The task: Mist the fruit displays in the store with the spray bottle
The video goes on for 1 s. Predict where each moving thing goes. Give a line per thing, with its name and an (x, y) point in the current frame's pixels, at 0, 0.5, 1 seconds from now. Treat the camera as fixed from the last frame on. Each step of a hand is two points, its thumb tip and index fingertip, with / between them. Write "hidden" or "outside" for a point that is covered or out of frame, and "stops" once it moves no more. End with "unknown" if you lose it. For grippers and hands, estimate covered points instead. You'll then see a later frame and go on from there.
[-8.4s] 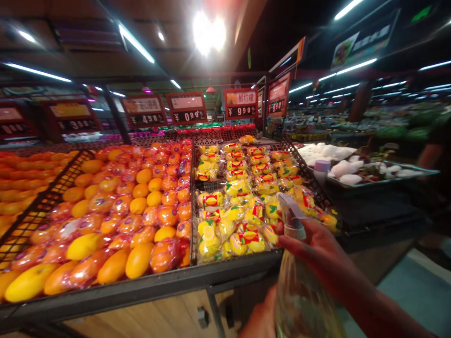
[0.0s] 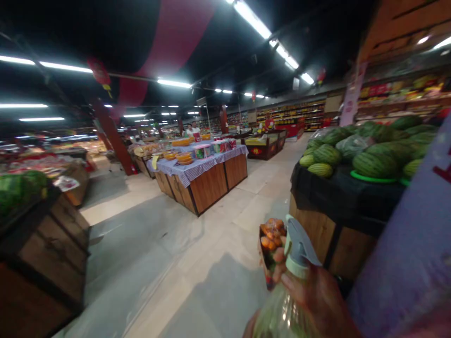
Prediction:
clear spray bottle with grey trigger: (290, 293) (256, 207) (236, 174)
right hand: (278, 270)/(277, 256) (250, 200)/(254, 194) (231, 173)/(234, 170)

